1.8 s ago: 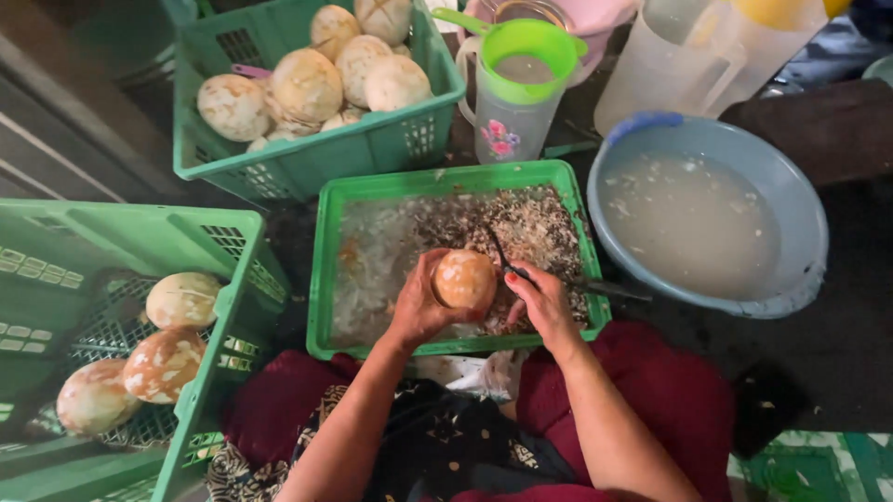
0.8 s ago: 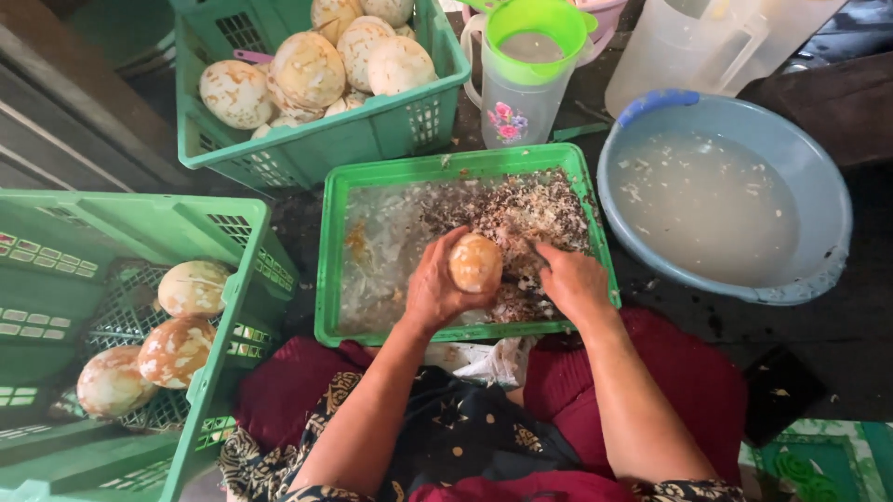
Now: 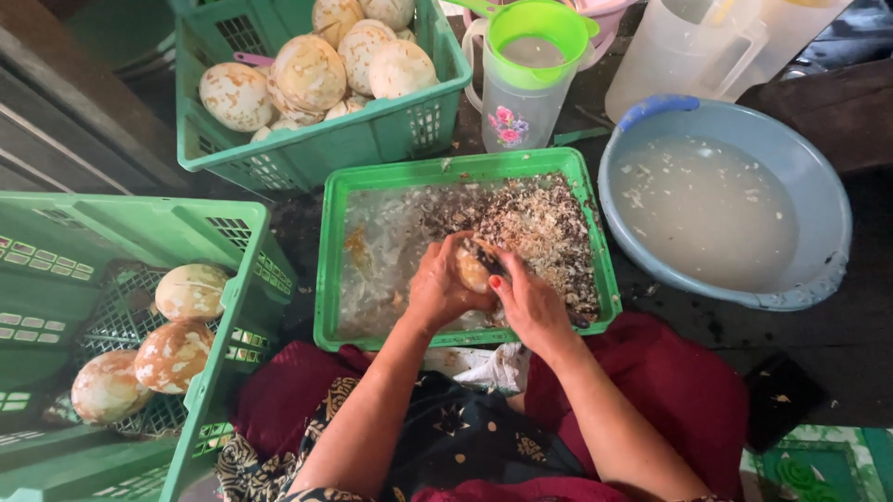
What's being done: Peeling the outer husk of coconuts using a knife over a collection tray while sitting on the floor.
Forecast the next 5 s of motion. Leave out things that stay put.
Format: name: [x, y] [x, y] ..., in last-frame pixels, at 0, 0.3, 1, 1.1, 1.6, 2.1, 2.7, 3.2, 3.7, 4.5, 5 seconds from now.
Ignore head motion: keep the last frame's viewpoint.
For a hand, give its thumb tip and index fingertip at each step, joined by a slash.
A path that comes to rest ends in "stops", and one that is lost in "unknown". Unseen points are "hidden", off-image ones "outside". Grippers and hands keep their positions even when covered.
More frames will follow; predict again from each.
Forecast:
dark-handled knife: [505, 275] [494, 285] [514, 272] [498, 280] [505, 273] [519, 296] [484, 290] [487, 265] [487, 285] [500, 278] [520, 297]
right hand: [491, 278]/[494, 253] [484, 289]/[491, 260] [491, 266]/[493, 243] [487, 285]/[497, 253] [485, 262]/[493, 250] [511, 253]/[501, 273] [469, 297]/[487, 255] [476, 268]/[482, 257] [475, 287]/[487, 262] [481, 275]/[490, 245] [508, 258]/[502, 252]

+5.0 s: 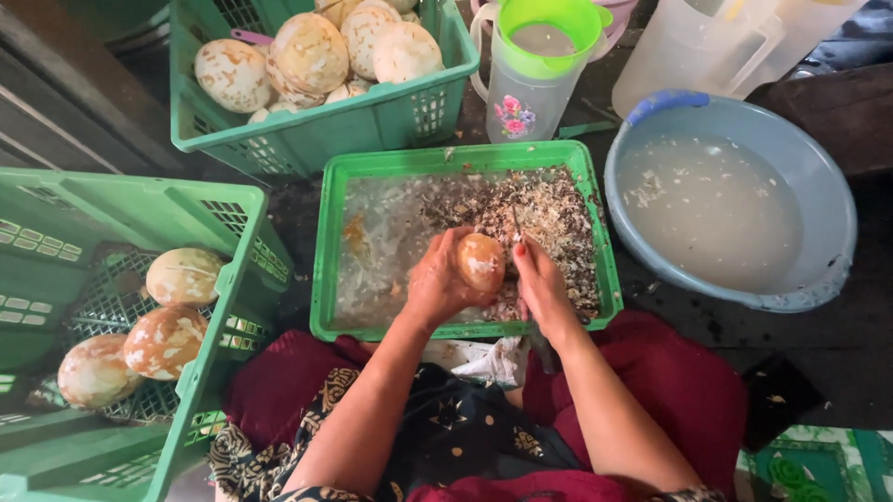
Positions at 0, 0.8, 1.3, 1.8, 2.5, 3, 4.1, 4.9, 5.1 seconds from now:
dark-handled knife: [526, 286] [500, 272] [508, 264] [498, 267] [498, 266] [529, 310] [489, 273] [501, 245] [529, 291]
right hand: [517, 246]/[510, 240] [486, 272]/[499, 245] [499, 255]/[501, 243] [492, 271]/[499, 239] [491, 265]/[497, 246] [515, 238]/[501, 263] [479, 272]/[490, 246] [483, 243]/[493, 248] [519, 234]/[509, 255]

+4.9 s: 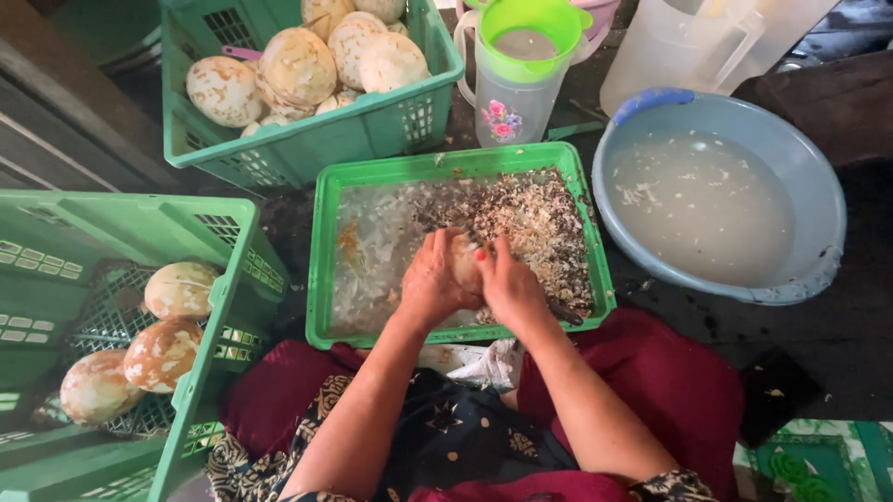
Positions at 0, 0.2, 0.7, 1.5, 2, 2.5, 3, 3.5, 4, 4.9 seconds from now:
dark-handled knife: [488, 251] [518, 295] [487, 266] [502, 262] [495, 266] [489, 268] [489, 259] [525, 285] [502, 254] [492, 284]
right hand: [470, 250]/[481, 255] [506, 239]/[497, 260] [473, 265]/[482, 254] [497, 255]/[499, 241] [483, 249]/[479, 278] [472, 261]/[486, 255] [480, 255]/[486, 263] [519, 231]/[501, 253] [487, 249]/[495, 254] [473, 283]/[493, 260]

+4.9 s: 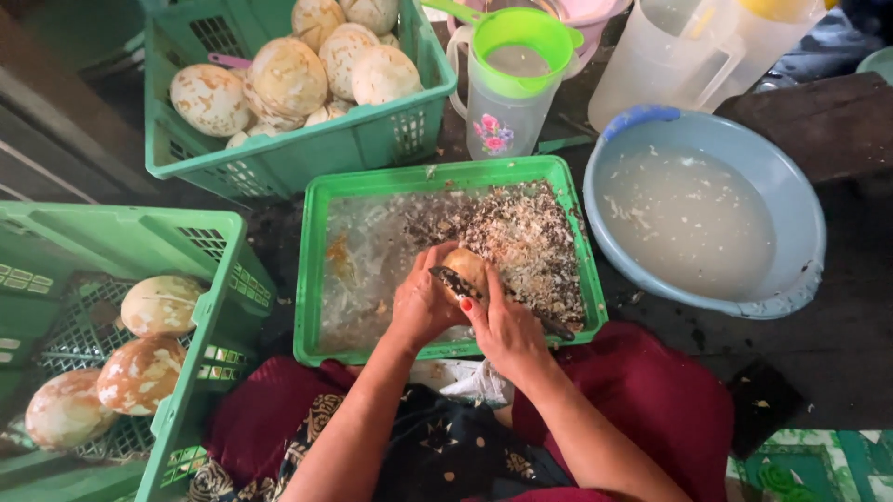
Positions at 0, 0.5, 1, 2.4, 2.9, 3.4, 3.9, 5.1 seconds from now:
dark-handled knife: [481, 297] [486, 292] [487, 275] [508, 327] [506, 323] [510, 325] [511, 315] [480, 304]
right hand: [463, 296]/[482, 272] [467, 290]/[484, 270] [473, 271]/[484, 272] [488, 264]/[474, 276] [488, 266]/[476, 280] [489, 260]/[483, 293] [499, 256]/[485, 269] [452, 308]/[474, 257]

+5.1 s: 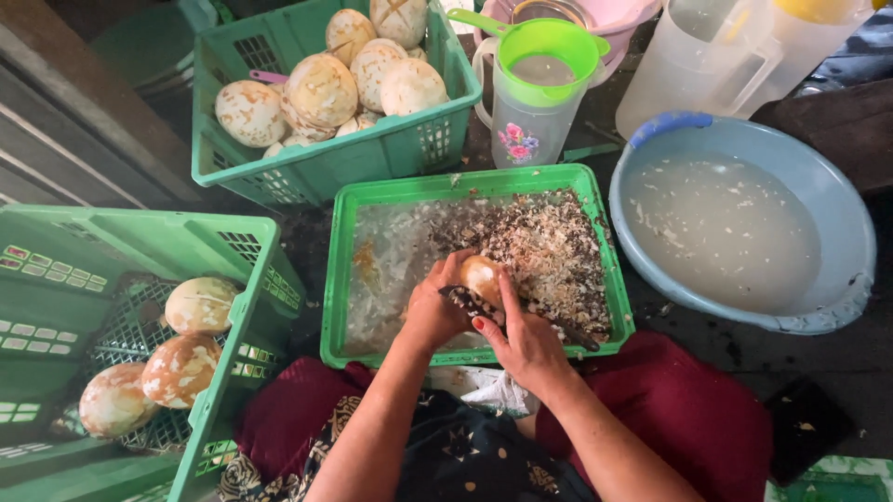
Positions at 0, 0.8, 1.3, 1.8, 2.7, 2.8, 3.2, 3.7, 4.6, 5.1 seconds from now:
orange-brown coconut: [480, 282] [477, 285] [482, 295] [472, 292] [472, 290] [474, 288] [429, 244] [447, 252] [259, 153] [259, 153]
pale tan coconut: [202, 305] [202, 305] [202, 305] [202, 305] [202, 305] [202, 305] [202, 305] [202, 305] [202, 305] [178, 307]
dark-handled knife: [502, 319] [507, 290] [530, 336] [528, 319] [524, 317] [527, 314] [543, 310] [545, 301] [525, 312] [502, 307]
left hand: [487, 323]/[471, 254] [497, 327]/[468, 261] [494, 332]/[471, 259] [498, 340]/[457, 256] [495, 330]/[463, 253] [499, 324]/[466, 251] [379, 231]/[419, 219] [392, 234]/[464, 232] [173, 240]/[175, 226] [193, 313]/[150, 289]
right hand: [475, 322]/[497, 272] [490, 293]/[499, 271] [519, 276]/[515, 319] [516, 274]/[514, 322] [515, 256]/[498, 260] [520, 260]/[503, 265] [537, 255]/[521, 258] [530, 261]/[523, 270] [506, 287]/[508, 299] [486, 303]/[507, 286]

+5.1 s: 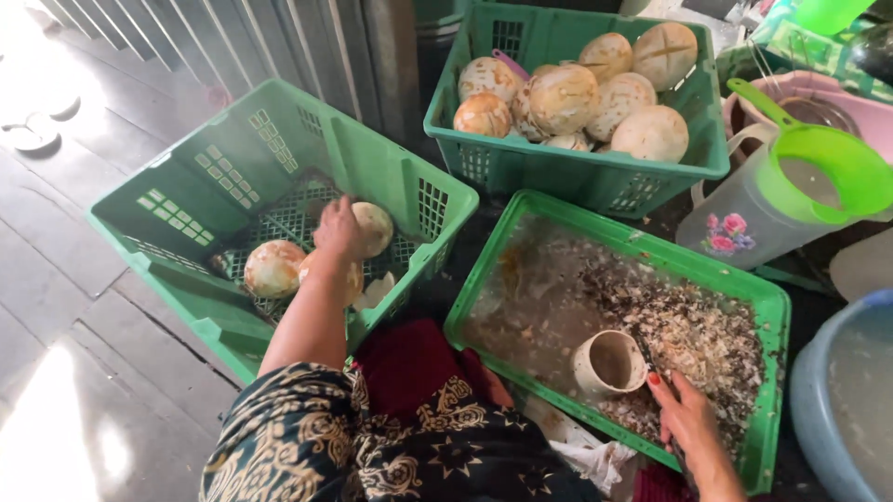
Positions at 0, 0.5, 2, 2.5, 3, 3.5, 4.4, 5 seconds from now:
pale tan coconut: [366, 229] [355, 287] [665, 357] [666, 362] [660, 367] [662, 364] [653, 360] [653, 356]
dark-handled knife: [661, 390] [641, 392] [708, 400] [720, 429] [714, 443] [719, 409] [708, 450] [702, 433]
left hand: [373, 240]/[353, 202] [372, 303]/[353, 264] [682, 416]/[680, 322] [688, 408]/[652, 298] [669, 425]/[670, 324] [681, 424]/[650, 333] [654, 416]/[686, 338] [671, 415]/[653, 314]
right hand: [651, 380]/[672, 371] [630, 390]/[632, 386] [696, 392]/[709, 368] [739, 370]/[707, 380] [731, 369]/[699, 380] [711, 394]/[713, 366] [733, 375]/[697, 395] [720, 367]/[690, 395]

